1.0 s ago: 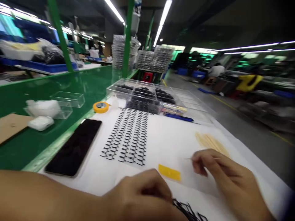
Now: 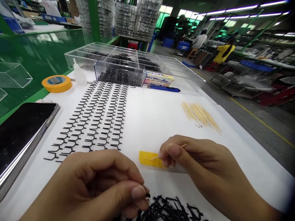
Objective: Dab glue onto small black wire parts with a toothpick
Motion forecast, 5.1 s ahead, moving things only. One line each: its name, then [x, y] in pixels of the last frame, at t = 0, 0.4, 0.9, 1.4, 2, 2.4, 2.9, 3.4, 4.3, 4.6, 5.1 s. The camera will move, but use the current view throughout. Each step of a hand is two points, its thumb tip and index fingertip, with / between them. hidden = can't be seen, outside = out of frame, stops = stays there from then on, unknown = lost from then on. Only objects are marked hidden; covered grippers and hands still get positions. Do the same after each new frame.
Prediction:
wooden toothpick: [169, 152] [181, 176] [176, 179] [175, 180] [174, 156] [170, 154] [183, 177] [182, 177] hidden hidden hidden
small black wire part: [147, 192] [143, 190] [142, 191] [142, 190] [145, 187] [147, 186] [147, 186] [147, 186] hidden hidden hidden
left hand: [143, 183]/[146, 189] [146, 174]/[145, 184] [148, 176]/[144, 188] [147, 176]/[144, 191] [139, 183]/[143, 192] [126, 188]/[141, 198] [127, 186]/[144, 194] [125, 186]/[144, 193] unknown
right hand: [161, 142]/[166, 167] [165, 157]/[156, 165] [187, 183]/[170, 195] [181, 178]/[165, 189] [166, 144]/[167, 167] [164, 144]/[164, 163] unknown

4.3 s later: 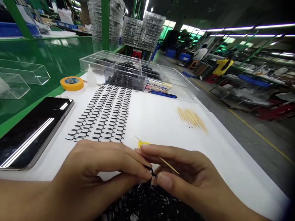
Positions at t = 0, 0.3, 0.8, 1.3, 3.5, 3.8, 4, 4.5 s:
wooden toothpick: [158, 156] [158, 157] [157, 157] [156, 161] [176, 190] [194, 149] [205, 122] [207, 125]
small black wire part: [152, 172] [151, 175] [151, 174] [152, 179] hidden [150, 118] [144, 92] [141, 96]
left hand: [143, 171]/[154, 177] [141, 175]/[155, 188] [142, 174]/[151, 184] [145, 174]/[150, 181] unknown
right hand: [151, 176]/[144, 148] [150, 178]/[144, 151] [151, 180]/[143, 150] [153, 181]/[133, 151] unknown

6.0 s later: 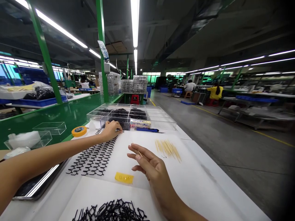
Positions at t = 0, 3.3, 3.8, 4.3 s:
black smartphone: [39, 181] [37, 155] [37, 148] [36, 151]

